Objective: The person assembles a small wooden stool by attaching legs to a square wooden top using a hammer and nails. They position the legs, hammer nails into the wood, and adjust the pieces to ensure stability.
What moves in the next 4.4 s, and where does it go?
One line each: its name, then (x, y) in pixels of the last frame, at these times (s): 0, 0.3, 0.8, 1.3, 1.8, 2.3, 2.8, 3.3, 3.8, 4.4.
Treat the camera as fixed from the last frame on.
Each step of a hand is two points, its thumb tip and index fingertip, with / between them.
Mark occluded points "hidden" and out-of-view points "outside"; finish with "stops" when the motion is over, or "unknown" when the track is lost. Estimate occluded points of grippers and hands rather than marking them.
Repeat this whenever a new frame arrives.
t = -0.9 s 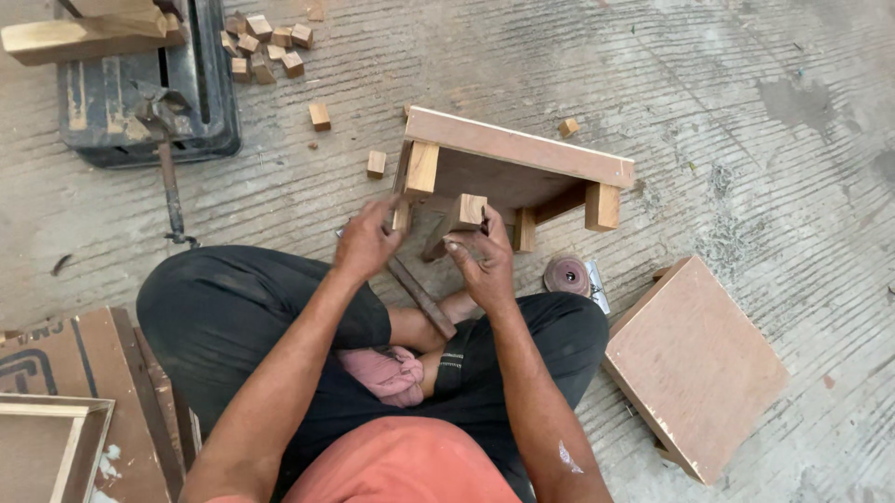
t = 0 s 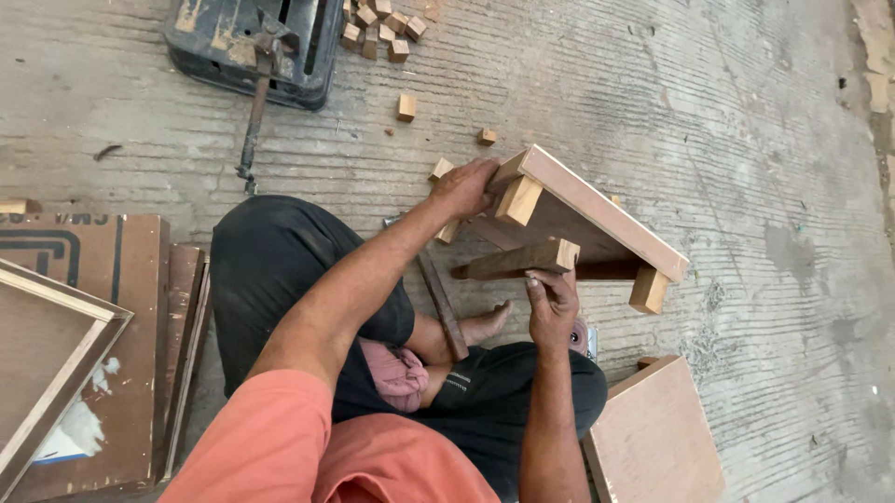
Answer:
small wooden stool with four legs: (566, 224) (586, 227) (623, 244) (605, 242) (606, 238) (609, 242) (596, 266) (589, 276) (595, 273) (594, 282)
long wooden stick: (517, 261) (521, 258) (530, 254) (517, 245) (519, 244) (522, 248) (531, 260) (499, 270) (497, 265) (498, 261)
left hand: (493, 195)/(499, 157) (511, 192)/(510, 167) (558, 194)/(561, 171) (532, 188)/(541, 169) (518, 207)/(526, 181) (524, 220)/(530, 188) (515, 237)/(521, 203) (484, 221)/(499, 192) (489, 226)/(504, 192) (495, 240)/(509, 205)
right hand: (530, 279)/(530, 275) (526, 274)/(526, 269) (539, 242)/(539, 238) (528, 231)/(528, 224) (530, 225)/(530, 221) (531, 246)/(534, 241) (682, 346)/(679, 330) (683, 390)/(683, 381) (688, 388)/(688, 381) (700, 364)/(701, 368)

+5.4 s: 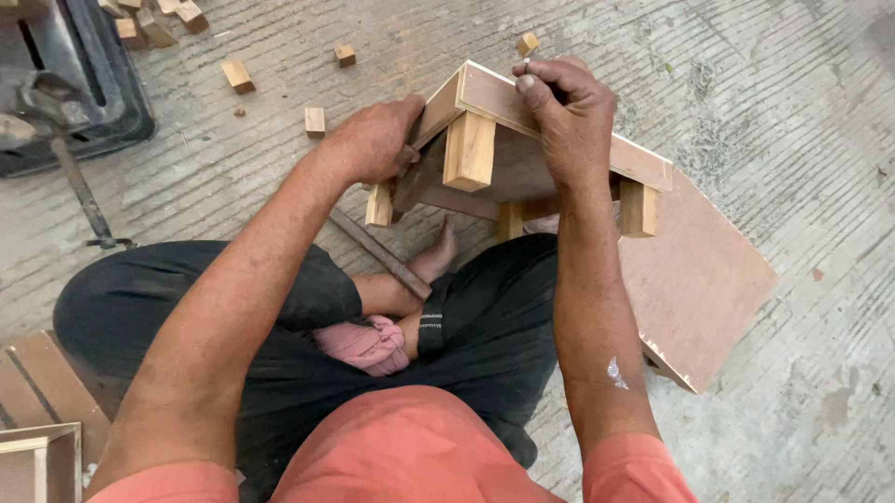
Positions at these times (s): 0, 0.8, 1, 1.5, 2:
hammer with wooden handle: (369, 245) (369, 245) (369, 245) (360, 241) (315, 228)
small metal nail: (526, 67) (500, 95) (503, 97) (499, 97) (483, 95)
left hand: (414, 159)/(411, 120) (394, 175)/(402, 111) (355, 201)/(344, 164) (362, 220)/(338, 231) (326, 196)/(324, 189)
right hand: (523, 81)/(524, 71) (496, 104)/(495, 92) (497, 105)/(495, 93) (493, 107)/(492, 93) (478, 103)/(478, 94)

